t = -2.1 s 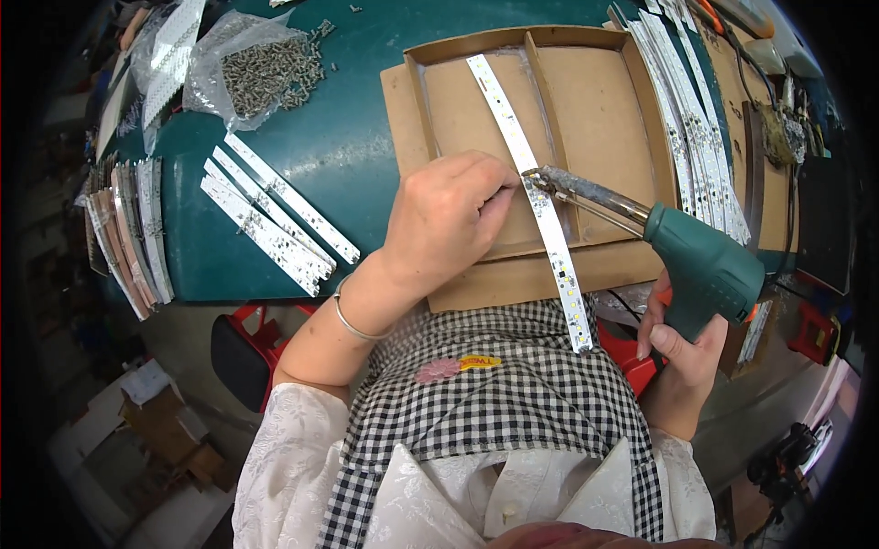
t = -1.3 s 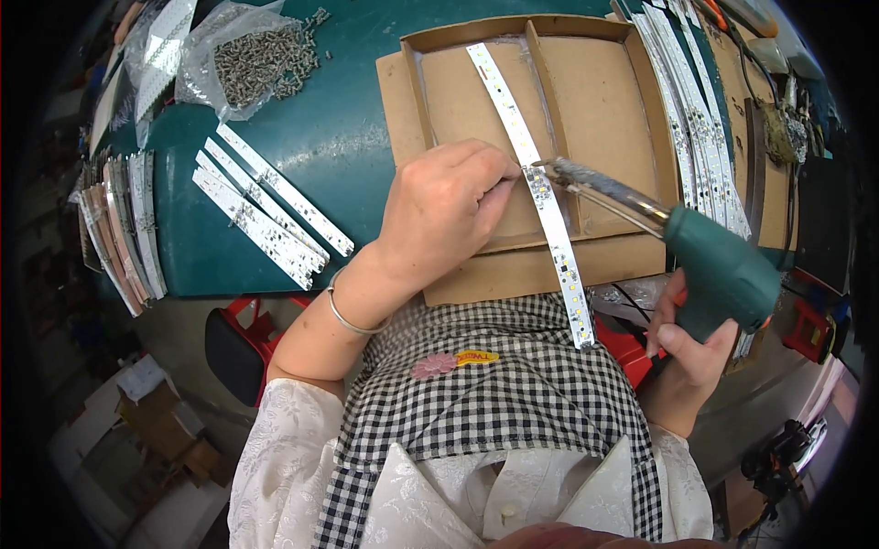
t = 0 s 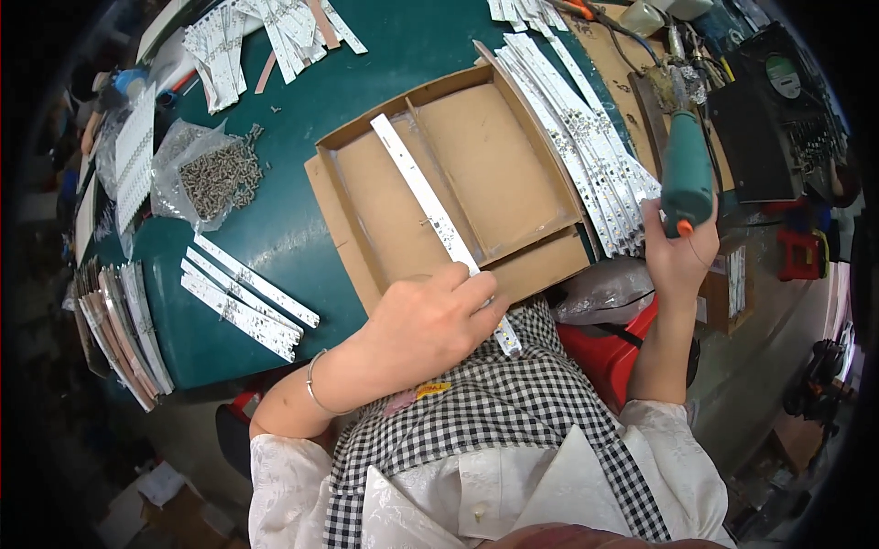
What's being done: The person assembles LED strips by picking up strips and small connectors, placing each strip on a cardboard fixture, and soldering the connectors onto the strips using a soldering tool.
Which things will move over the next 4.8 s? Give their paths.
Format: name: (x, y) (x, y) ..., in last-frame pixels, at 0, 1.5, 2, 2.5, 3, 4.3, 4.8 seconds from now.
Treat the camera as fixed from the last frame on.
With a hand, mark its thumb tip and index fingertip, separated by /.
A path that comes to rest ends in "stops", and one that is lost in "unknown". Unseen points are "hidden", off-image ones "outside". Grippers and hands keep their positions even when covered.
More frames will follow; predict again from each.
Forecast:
green soldering gun: (685, 158) (601, 180) (604, 185) (556, 199) (619, 147) (599, 168) (567, 173)
white LED strip: (442, 226) (241, 303) stops
white LED strip: hidden (495, 212) (472, 212) (442, 234) stops
small metal connector: hidden hidden hidden (449, 279) (485, 272) (471, 271) (427, 228)
left hand: (478, 321)/(505, 299) (288, 337)/(284, 315) (339, 318)/(349, 275) (433, 270)/(442, 219) (473, 289)/(475, 245) (472, 287)/(458, 278) (418, 235)/(418, 229)
right hand: (651, 198)/(676, 186) (564, 282)/(584, 207) (553, 262)/(569, 211) (470, 284)/(477, 251) (489, 274)/(550, 171) (495, 275)/(507, 192) (514, 274)/(520, 204)

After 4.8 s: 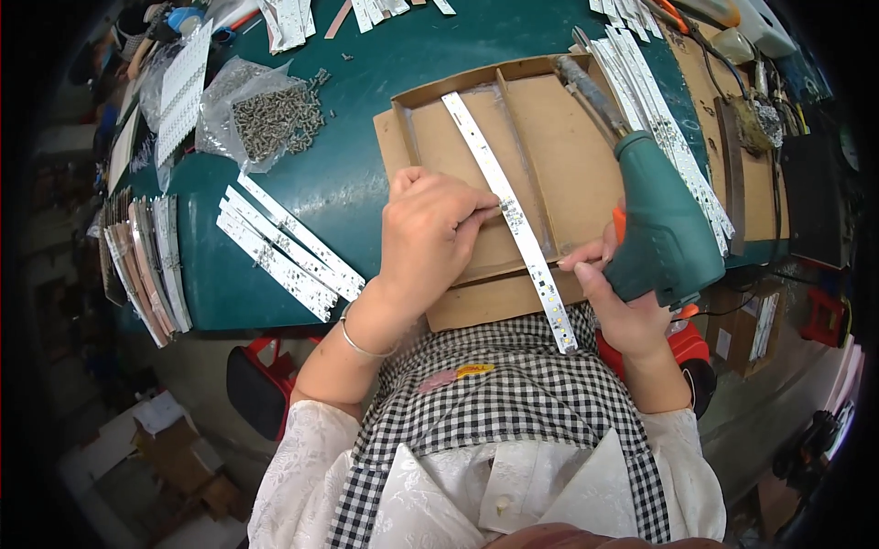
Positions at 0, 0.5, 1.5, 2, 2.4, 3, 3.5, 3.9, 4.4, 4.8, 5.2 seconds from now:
green soldering gun: (651, 185) (638, 184) (614, 182) (616, 187) (666, 253) (672, 238) (640, 211) (662, 228) (664, 255) stops

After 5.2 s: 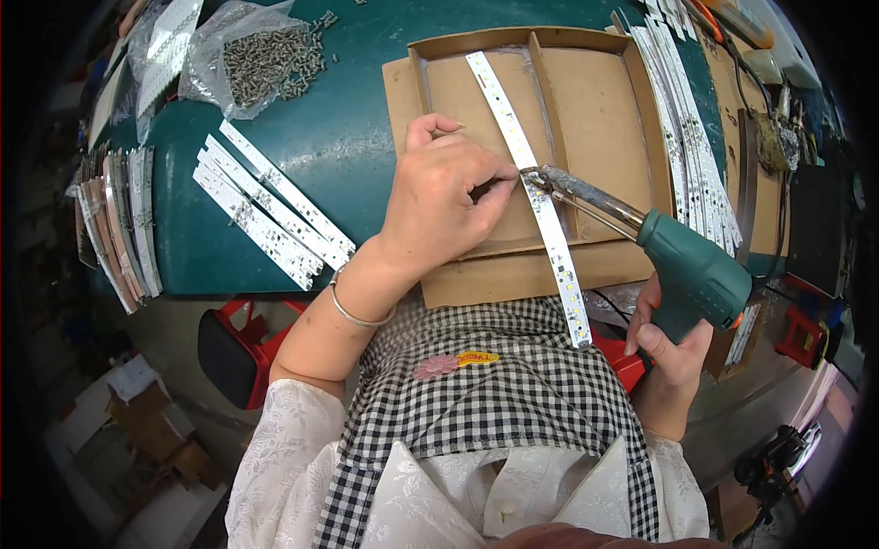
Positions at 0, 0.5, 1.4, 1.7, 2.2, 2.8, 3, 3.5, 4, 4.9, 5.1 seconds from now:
green soldering gun: (676, 251) (713, 243) (731, 243) (728, 244) (748, 248) (797, 265) (774, 216) (756, 167) (818, 246) (668, 228) (691, 225)
white LED strip: (538, 194) (538, 194) (538, 194) (538, 194) (538, 194) (513, 193) (415, 198) (251, 220) (259, 203) hidden hidden
white LED strip: hidden hidden hidden hidden hidden hidden hidden hidden (733, 179) (538, 189) (532, 188)
small metal connector: (521, 174) (520, 175) (520, 175) (520, 174) (520, 174) (520, 174) (392, 182) hidden hidden hidden hidden
right hand: (642, 331)/(661, 260) (673, 329)/(685, 254) (687, 328)/(693, 250) (688, 329)/(695, 248) (698, 328)/(707, 250) (720, 268)/(767, 253) (719, 234)/(753, 227) (715, 210)/(742, 198) (743, 260)/(783, 232) (594, 279)/(628, 232) (616, 265)/(656, 223)

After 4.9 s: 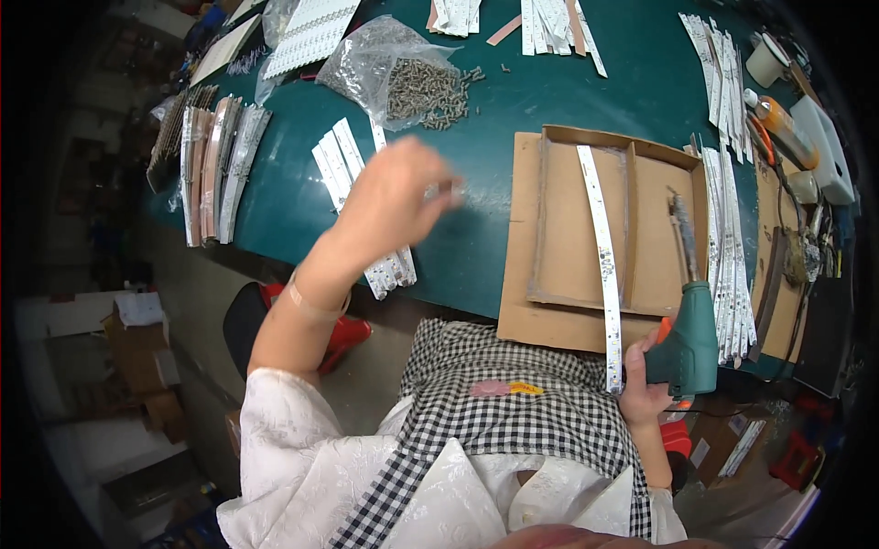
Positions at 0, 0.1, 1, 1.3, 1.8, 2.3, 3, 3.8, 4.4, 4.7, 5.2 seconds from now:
green soldering gun: (696, 318) (715, 319) (722, 310) (728, 287) (701, 245) (698, 245) (684, 264) (733, 327) (719, 343) (704, 351) (696, 349)
small metal connector: hidden hidden hidden (567, 233) (613, 299) (612, 298) (610, 305) (593, 255) stops
left hand: (448, 199)/(455, 181) (471, 122)/(466, 113) (485, 110)/(476, 103) (559, 219)/(556, 205) (608, 314)/(600, 296) (598, 312)/(600, 299) (601, 318)/(611, 302) (579, 254)/(583, 254) stops
right hand: (629, 351)/(664, 317) (649, 342)/(688, 313) (656, 342)/(695, 313) (653, 323)/(700, 285) (619, 312)/(661, 260) (614, 311)/(657, 259) (614, 309)/(629, 296) (676, 371)/(711, 322) (673, 397)/(699, 346) (665, 410)/(692, 356) (658, 401)/(683, 351)

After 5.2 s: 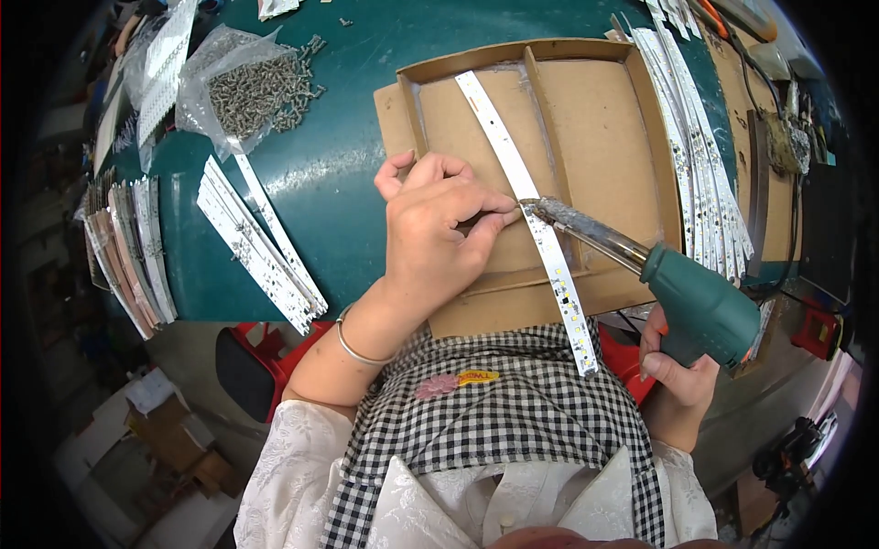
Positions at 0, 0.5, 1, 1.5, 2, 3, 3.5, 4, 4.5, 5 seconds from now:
green soldering gun: (683, 285) (689, 279) (768, 270) (801, 282) (789, 227) (834, 278) (712, 253) (715, 263) (718, 245) (717, 243)
white LED strip: (537, 218) (537, 218) (537, 218) (537, 218) (540, 215) (242, 244) (246, 242) hidden hidden hidden
white LED strip: hidden hidden hidden hidden hidden (736, 226) (562, 222) (545, 223) stops
left hand: (501, 213)/(505, 209) (499, 210)/(505, 212) (504, 210)/(507, 211) (488, 216)/(494, 196) (561, 329)/(587, 311) (290, 295)/(300, 279) (282, 300)/(298, 283) (323, 81)/(321, 73) stops
right hand: (646, 361)/(667, 288) (649, 361)/(666, 293) (715, 362)/(725, 270) (740, 362)/(758, 272) (739, 249)/(774, 237) (754, 292)/(795, 253) (614, 307)/(673, 249) (629, 301)/(679, 257) (624, 293)/(677, 242) (628, 294)/(681, 241)

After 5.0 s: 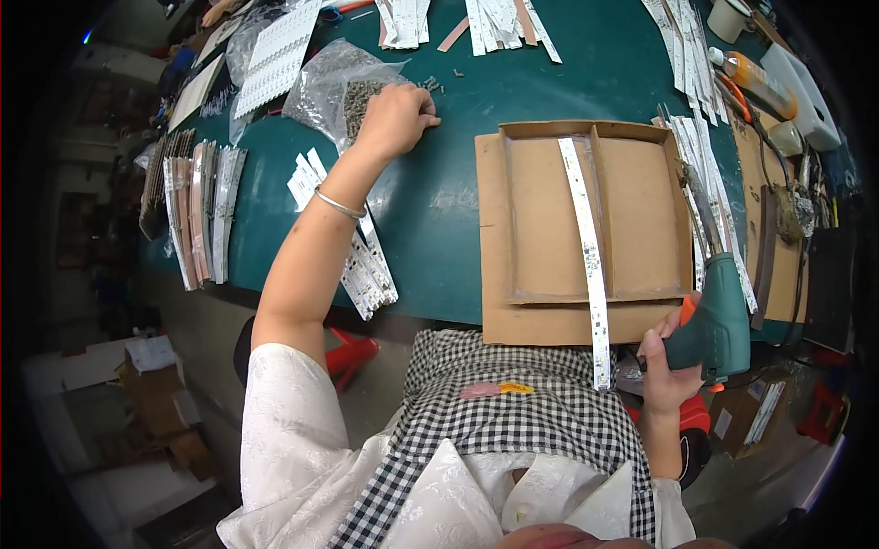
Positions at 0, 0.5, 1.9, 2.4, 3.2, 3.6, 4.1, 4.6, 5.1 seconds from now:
green soldering gun: (724, 291) (722, 265) (701, 237) (702, 256) (677, 248) (657, 251) (654, 249) stops
small metal connector: hidden (550, 290) (598, 299) (581, 243) stops
left hand: (434, 115)/(432, 105) (557, 263)/(561, 258) (591, 305)/(590, 294) (571, 244)/(576, 237) (568, 249)/(578, 243) (566, 247)/(579, 242) (570, 245)/(579, 240) (562, 245)/(579, 243) (563, 248)/(582, 242)
right hand: (648, 331)/(694, 290) (630, 320)/(679, 266) (597, 305)/(644, 236) (623, 314)/(664, 253) (614, 313)/(639, 278) (611, 314)/(623, 277) (605, 314)/(623, 279) (598, 317)/(622, 278) (603, 312)/(628, 271)

